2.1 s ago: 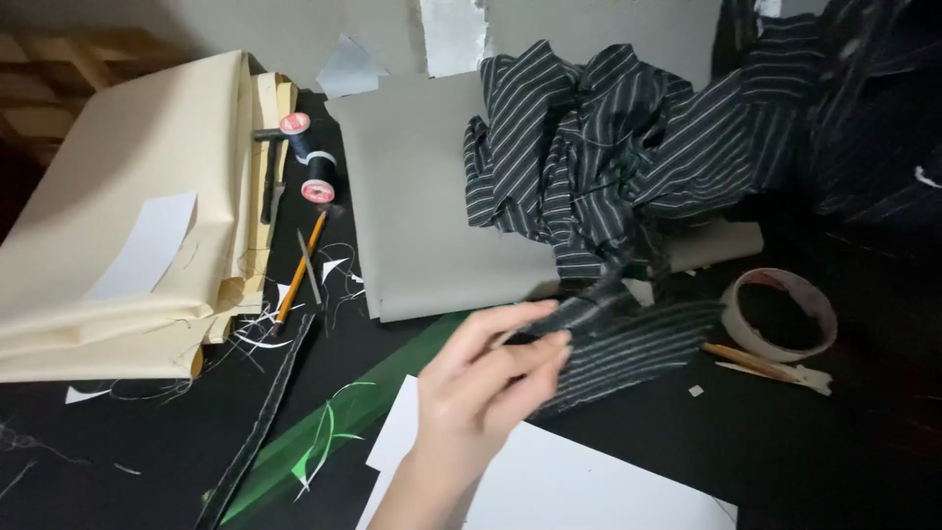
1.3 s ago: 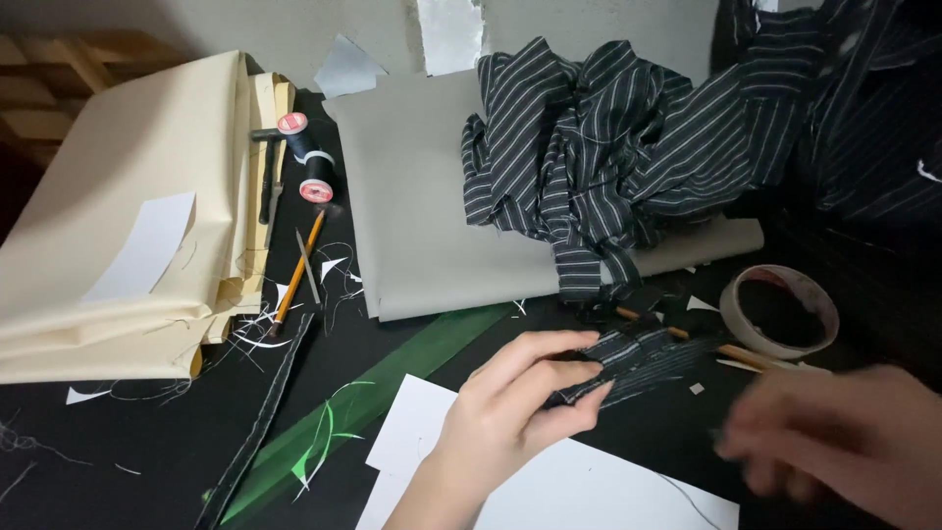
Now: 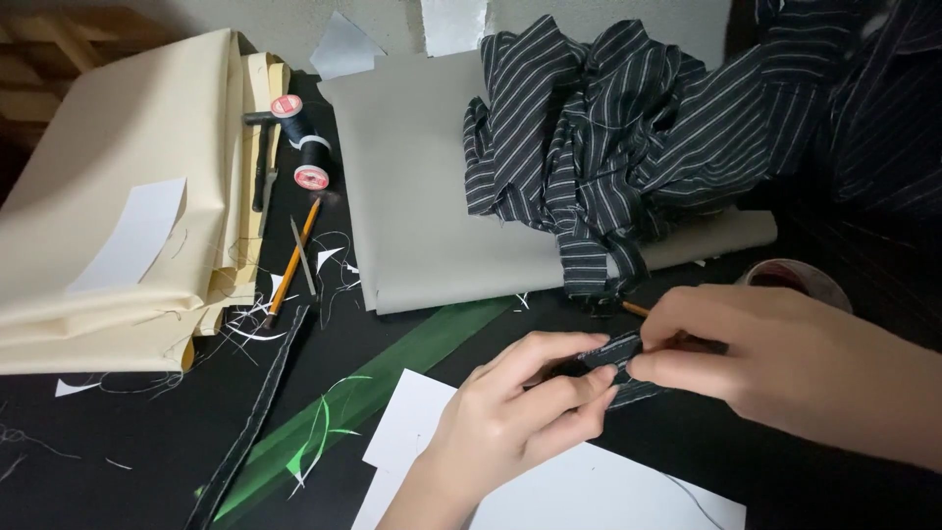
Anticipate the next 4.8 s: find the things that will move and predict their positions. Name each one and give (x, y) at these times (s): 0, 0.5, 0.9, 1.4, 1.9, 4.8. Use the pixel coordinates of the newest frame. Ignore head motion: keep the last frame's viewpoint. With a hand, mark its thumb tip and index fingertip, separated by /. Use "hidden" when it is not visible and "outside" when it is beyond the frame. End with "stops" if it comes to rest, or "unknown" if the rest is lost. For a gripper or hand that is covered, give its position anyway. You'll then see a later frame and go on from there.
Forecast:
small black pinstriped fabric piece: (615, 365) (612, 368) (612, 367) (609, 357) (605, 372) (646, 375)
left hand: (606, 388)/(590, 391) (600, 388)/(582, 391) (598, 388)/(591, 382) (600, 395)/(595, 376) (594, 379)/(593, 372) (610, 409)/(601, 388)
right hand: (695, 364)/(641, 358) (691, 384)/(643, 361) (688, 382)/(640, 365) (664, 363)/(655, 367) (654, 358)/(659, 378) (798, 451)/(775, 357)

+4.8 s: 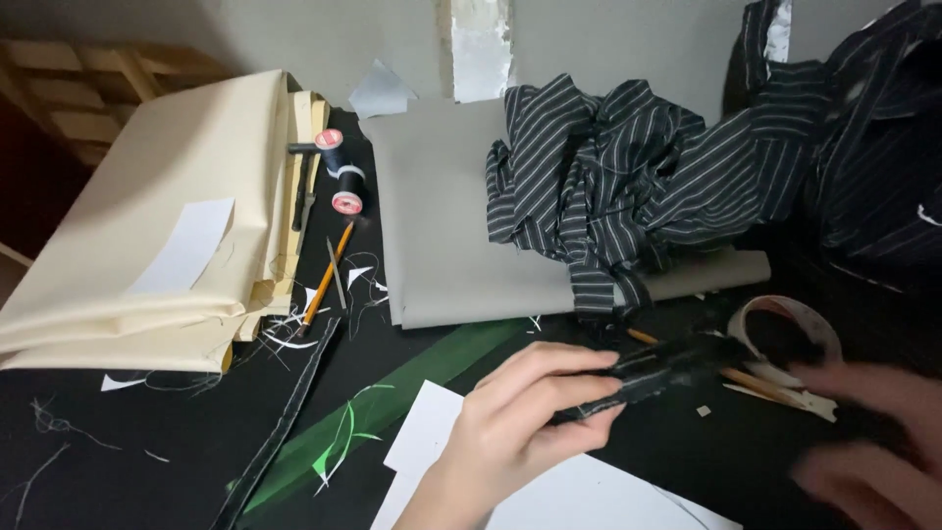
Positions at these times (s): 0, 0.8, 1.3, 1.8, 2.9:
small black pinstriped fabric piece: (648, 375) (565, 378) (456, 311) (588, 419) (597, 403)
left hand: (617, 405)/(610, 385) (512, 310)/(513, 277) (449, 286)/(414, 266) (554, 332)/(560, 316) (616, 379)/(590, 337)
right hand: (791, 470)/(768, 380) (708, 438)/(687, 435) unknown

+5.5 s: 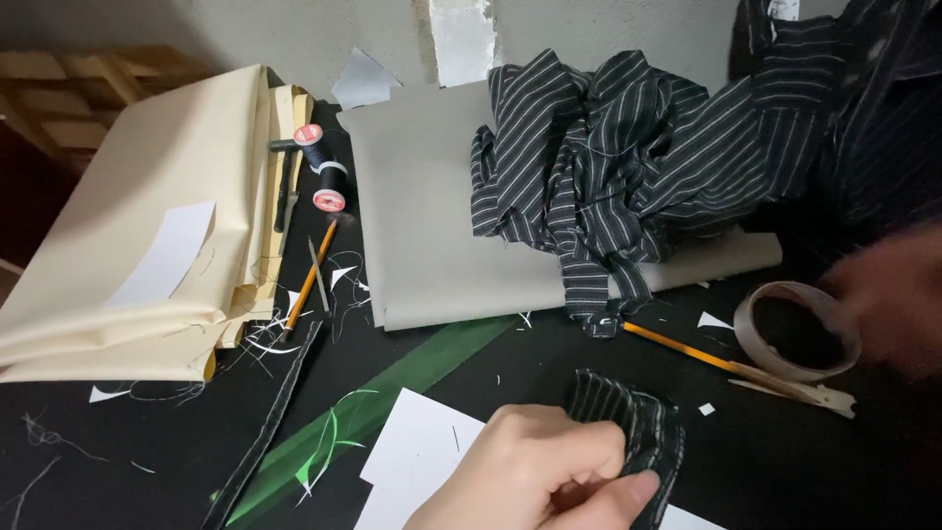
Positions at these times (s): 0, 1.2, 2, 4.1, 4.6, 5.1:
small black pinstriped fabric piece: (633, 430) (613, 402) (619, 384) (671, 430) (696, 477) (682, 456)
sewing needle with dark thread: hidden (666, 460) (663, 440) hidden hidden (792, 476)
left hand: (652, 475)/(557, 492) (656, 457)/(569, 490) (663, 440)/(587, 472) (679, 478)/(594, 495) outside (699, 529)/outside
right hand: (861, 290)/(839, 261) (691, 480)/(665, 446) (697, 461)/(665, 440) unknown

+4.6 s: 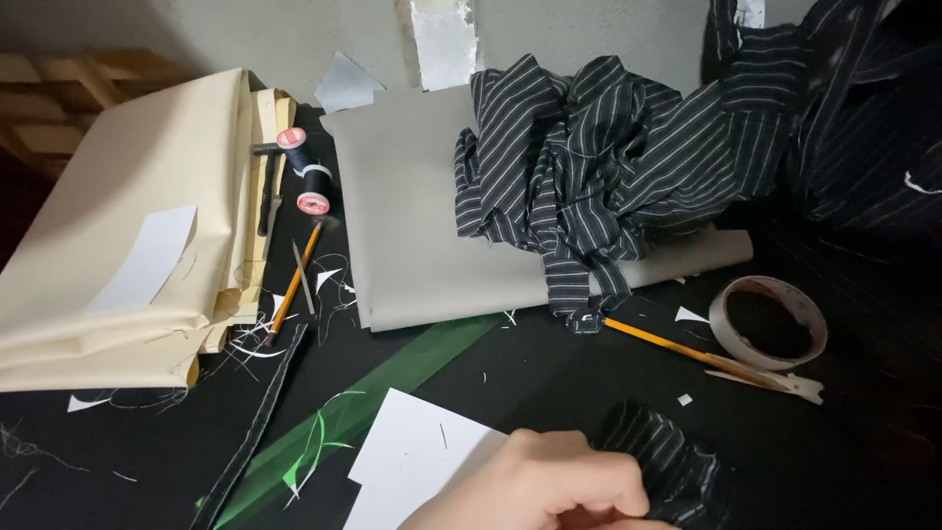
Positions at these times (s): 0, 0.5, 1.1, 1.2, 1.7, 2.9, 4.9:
small black pinstriped fabric piece: (662, 464) (648, 444) (632, 430) (632, 431) (628, 422) (602, 385) (598, 375)
sewing needle with dark thread: hidden (758, 462) (691, 505) (692, 506) (683, 501) hidden hidden
left hand: (666, 525)/outside (665, 513)/(575, 522) (659, 489)/(567, 529) (656, 486)/(565, 526) (647, 472)/(558, 514) (630, 439)/(582, 504) (636, 432)/(572, 473)

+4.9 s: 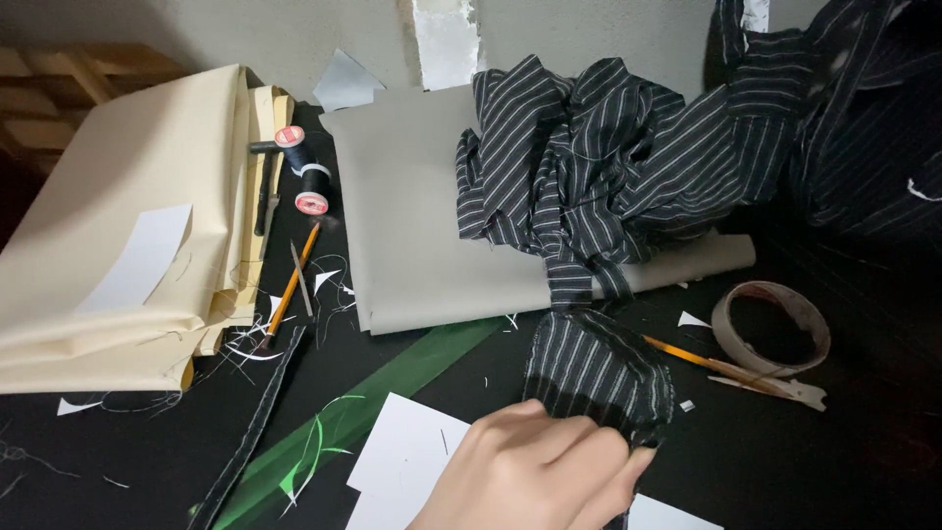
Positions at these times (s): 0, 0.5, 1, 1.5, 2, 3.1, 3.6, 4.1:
small black pinstriped fabric piece: (603, 383) (606, 387) (659, 417) (636, 440) (626, 421) (622, 404) (626, 401) (621, 384)
sewing needle with dark thread: hidden hidden hidden (642, 416) (650, 429) (669, 465) (668, 467) (659, 450)
left hand: (643, 442)/(577, 484) (648, 450)/(589, 490) (654, 455)/(595, 480) (636, 437)/(589, 455) (633, 440)/(590, 474) (651, 455)/(607, 497) (656, 459)/(606, 506) (650, 442)/(608, 493)

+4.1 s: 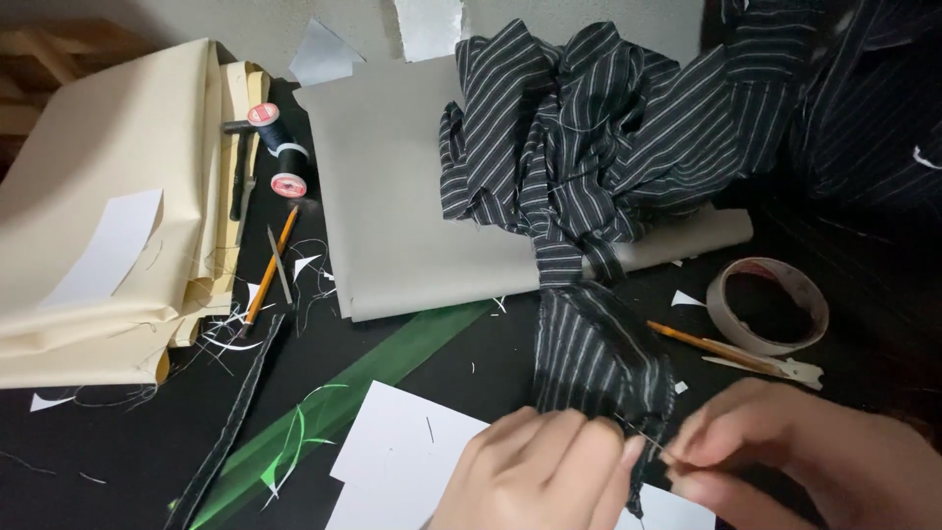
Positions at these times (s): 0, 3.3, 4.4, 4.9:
small black pinstriped fabric piece: (606, 371) (642, 403) (615, 455) (538, 359)
left hand: (637, 432)/(592, 486) (633, 444)/(616, 463) (662, 521)/(602, 335) (564, 383)/(519, 325)

